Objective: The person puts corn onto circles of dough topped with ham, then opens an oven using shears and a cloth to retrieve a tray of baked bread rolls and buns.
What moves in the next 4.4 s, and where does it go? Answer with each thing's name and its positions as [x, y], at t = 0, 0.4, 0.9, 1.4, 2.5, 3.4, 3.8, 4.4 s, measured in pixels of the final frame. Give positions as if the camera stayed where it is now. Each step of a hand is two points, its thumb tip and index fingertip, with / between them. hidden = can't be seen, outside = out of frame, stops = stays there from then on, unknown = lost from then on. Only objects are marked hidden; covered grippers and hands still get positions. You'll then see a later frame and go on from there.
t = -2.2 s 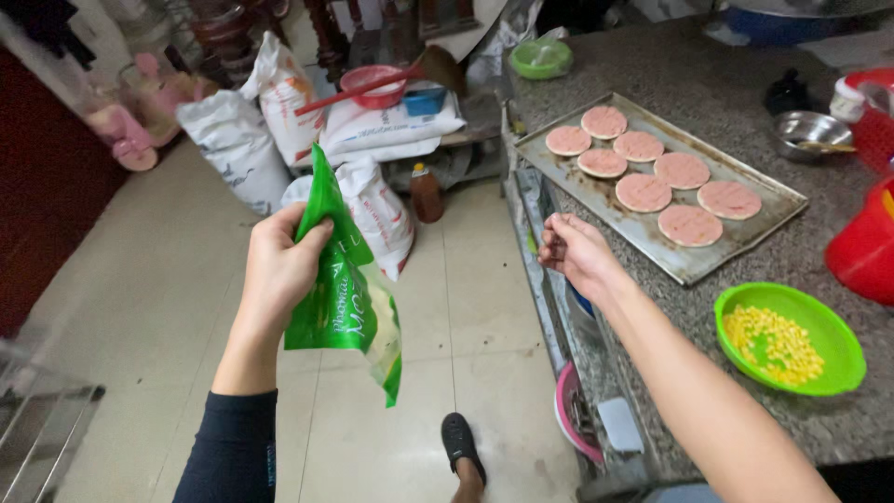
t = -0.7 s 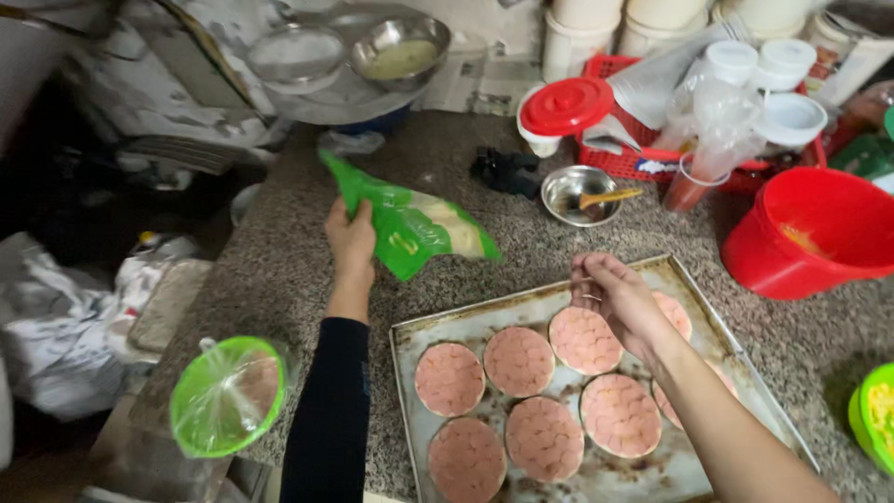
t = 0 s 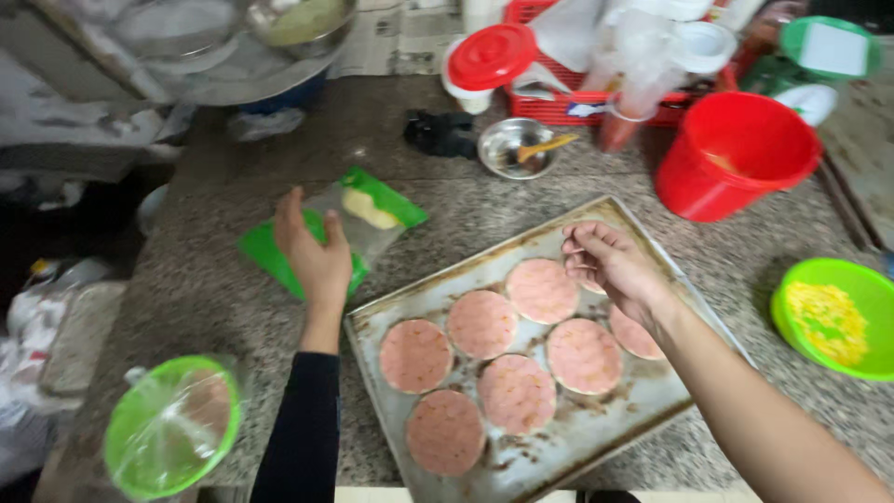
green plastic colander of corn: [835, 317] [835, 317] [827, 320] [792, 319] [784, 311] stops
handful of corn kernels: hidden hidden hidden [823, 296] [739, 295] [418, 353] [414, 349] [411, 357]
left hand: [331, 218]/[296, 193] [671, 250]/[676, 227] [798, 330]/[758, 278] [768, 317]/[743, 274] [742, 299]/[727, 275] [415, 352]/[412, 343] [397, 350]/[399, 334] [394, 366]/[399, 353]
right hand: [583, 231]/[568, 236] [800, 246]/[786, 249] [780, 315]/[798, 284] [780, 293]/[773, 315] [662, 277]/[652, 286] [418, 344]/[414, 343] [411, 329]/[409, 334] [421, 343]/[417, 343]

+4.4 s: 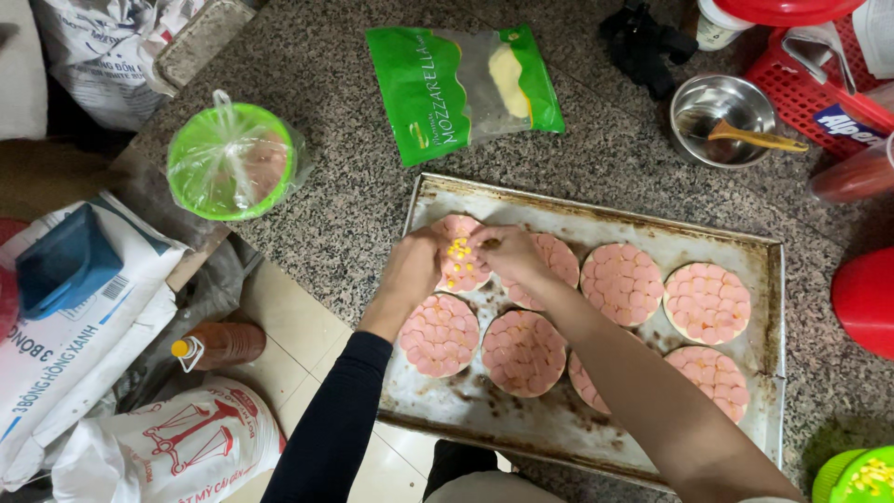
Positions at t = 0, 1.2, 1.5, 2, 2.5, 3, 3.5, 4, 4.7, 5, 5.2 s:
green plastic colander of corn: [858, 478] [858, 478] [858, 478] [858, 478] [858, 478] [858, 478] [858, 478] [858, 478] [858, 478] [849, 494] [844, 488]
left hand: [437, 252]/[449, 243] [436, 253]/[450, 233] [433, 280]/[437, 282] [445, 276]/[440, 276] [431, 255]/[432, 253] [466, 269]/[468, 261] [449, 259]/[448, 250] [438, 224]/[439, 217] [857, 481]/[841, 423] outside/[825, 448] outside/[819, 440]
right hand: [473, 249]/[469, 246] [484, 249]/[482, 246] [471, 244]/[472, 241] [487, 246]/[480, 247] [499, 239]/[493, 240] [476, 259]/[467, 256] [463, 257]/[458, 252] [532, 237]/[522, 246] outside/[877, 459] [847, 470]/[886, 467] [811, 467]/[824, 451]

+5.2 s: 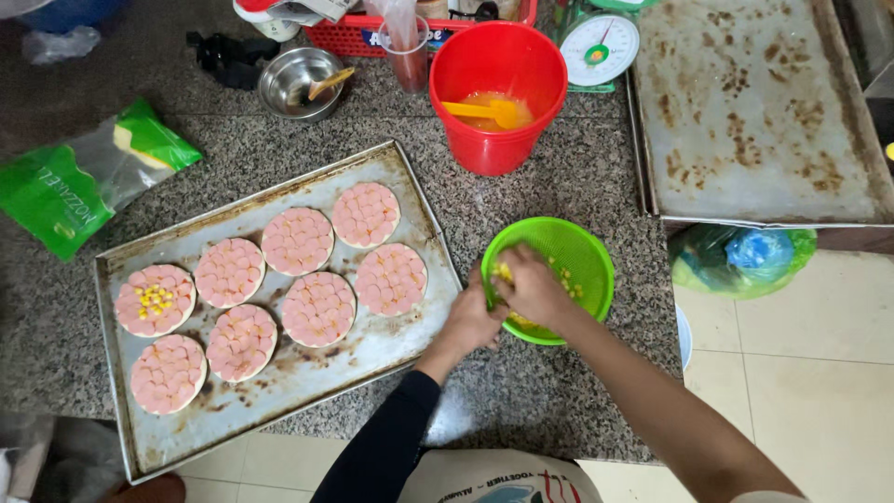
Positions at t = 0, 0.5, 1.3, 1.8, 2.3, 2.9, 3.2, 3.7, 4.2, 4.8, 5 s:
handful of corn kernels: hidden hidden [541, 275] [342, 263] [246, 275] [247, 278] [246, 275] [235, 274] [238, 273] [227, 276] [228, 275]
left hand: [504, 310]/[477, 259] [494, 304]/[476, 258] [461, 304]/[455, 284] [326, 283]/[312, 255] [222, 277]/[220, 267] [209, 266]/[218, 254] [200, 278]/[208, 271] [189, 277]/[199, 265] [190, 280]/[197, 265] [185, 261]/[188, 247] [180, 256]/[183, 248]
right hand: [497, 281]/[503, 263] [494, 288]/[505, 275] [526, 254]/[530, 272] [337, 246]/[325, 252] [242, 272]/[244, 274] [247, 265]/[249, 258] [260, 266]/[253, 260] [243, 268]/[239, 263] [250, 254]/[258, 248] [239, 229]/[235, 235] [201, 229]/[195, 240]

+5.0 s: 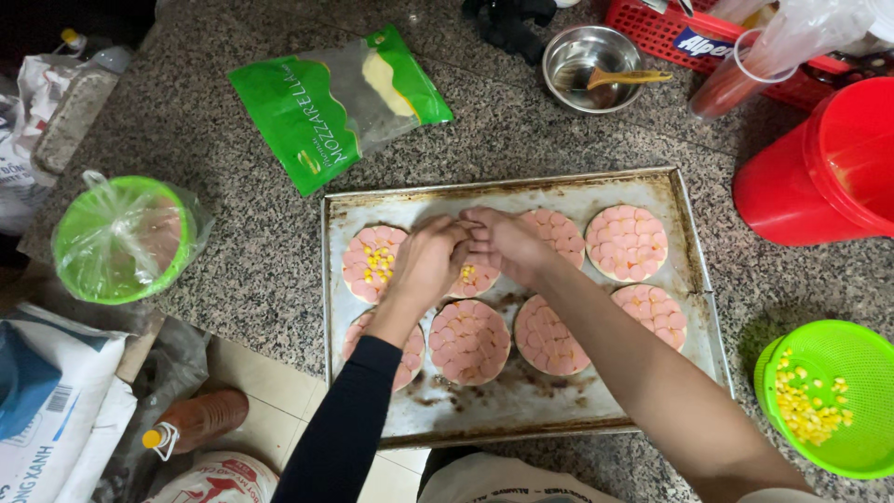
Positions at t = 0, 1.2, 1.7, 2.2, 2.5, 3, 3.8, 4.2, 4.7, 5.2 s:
green plastic colander of corn: [830, 398] [830, 398] [829, 395] [817, 376] [816, 374] [840, 383] stops
handful of corn kernels: hidden hidden hidden hidden hidden [818, 360] [703, 324] [571, 266] [550, 249] [544, 246]
left hand: [465, 242]/[469, 234] [590, 262]/[588, 243] [786, 376]/[760, 336] [770, 376]/[759, 359] [772, 367]/[753, 345] [811, 354]/[790, 313] [741, 360]/[736, 317] [579, 268]/[585, 253] [546, 244]/[549, 236] [531, 234]/[538, 225]
right hand: [471, 211]/[456, 219] [754, 268]/[728, 273] [776, 360]/[777, 347] [788, 372]/[811, 361] [761, 365]/[755, 359] [824, 343]/[811, 358] [679, 282]/[661, 288] [570, 255]/[561, 255] [554, 244]/[548, 236] [555, 238]/[548, 232]

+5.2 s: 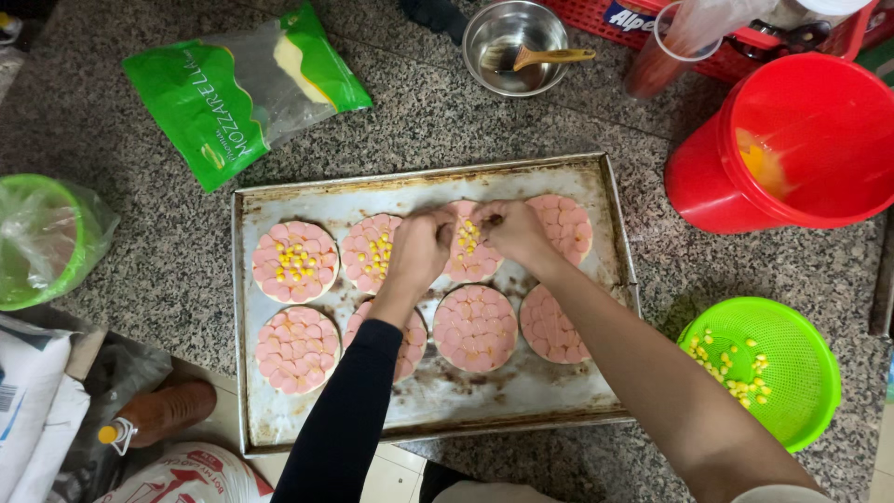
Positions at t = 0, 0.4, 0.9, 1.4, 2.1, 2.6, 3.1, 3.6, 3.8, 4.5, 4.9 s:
green plastic colander of corn: [758, 373] [758, 373] [758, 373] [758, 373] [758, 373] [758, 373] [746, 373] [738, 369] [735, 368] [743, 376] [745, 375]
handful of corn kernels: hidden hidden hidden hidden hidden hidden hidden hidden hidden [723, 359] [678, 297]
left hand: [446, 227]/[454, 216] [439, 230]/[447, 215] [443, 216]/[448, 206] [444, 234]/[447, 226] [450, 248]/[446, 245] [552, 265]/[554, 252] [679, 363]/[667, 306] [674, 358]/[670, 310] [676, 360]/[664, 315] [683, 347]/[662, 335] [689, 319]/[685, 296]
right hand: [484, 228]/[476, 222] [489, 229]/[483, 227] [486, 236]/[483, 235] [491, 224]/[485, 221] [500, 227]/[488, 231] [724, 265]/[706, 279] [684, 349]/[683, 340] [682, 364]/[687, 364] [674, 345]/[671, 354] [715, 327]/[718, 365] [680, 268]/[664, 281]

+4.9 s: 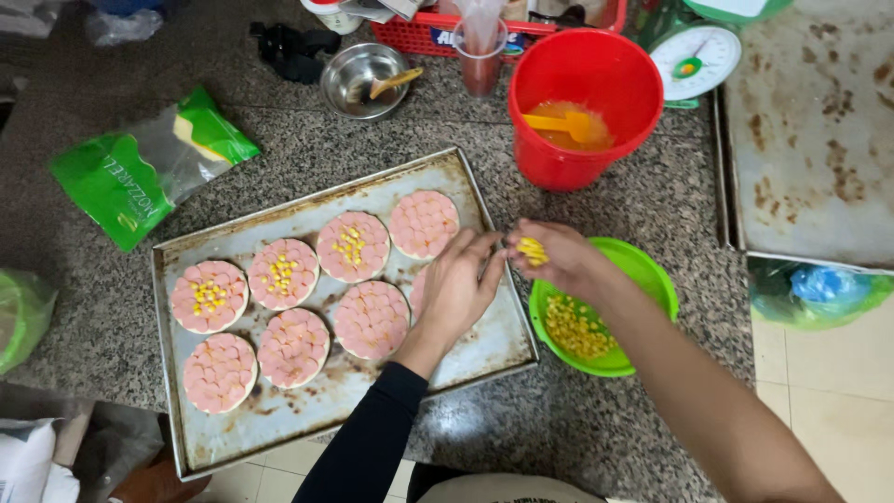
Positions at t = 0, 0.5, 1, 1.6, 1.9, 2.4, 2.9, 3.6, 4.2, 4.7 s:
handful of corn kernels: [531, 250] [430, 224] [427, 223] [428, 225] [427, 225] [424, 224] [425, 223] [426, 225] [437, 225] [437, 225]
left hand: [502, 258]/[499, 240] [419, 217]/[428, 198] [413, 211]/[421, 203] [405, 210]/[414, 197] [406, 223]/[415, 212] [397, 220]/[406, 208] [398, 207]/[408, 192] [401, 199]/[412, 175] [415, 210]/[419, 200] [419, 209]/[431, 197]
right hand: [525, 225]/[516, 239] [429, 217]/[422, 214] [440, 212]/[433, 208] [442, 213]/[434, 206] [442, 215]/[435, 212] [446, 214]/[435, 210] [452, 205]/[447, 202] [447, 214]/[443, 209] [456, 207]/[450, 203] [526, 221]/[522, 231]

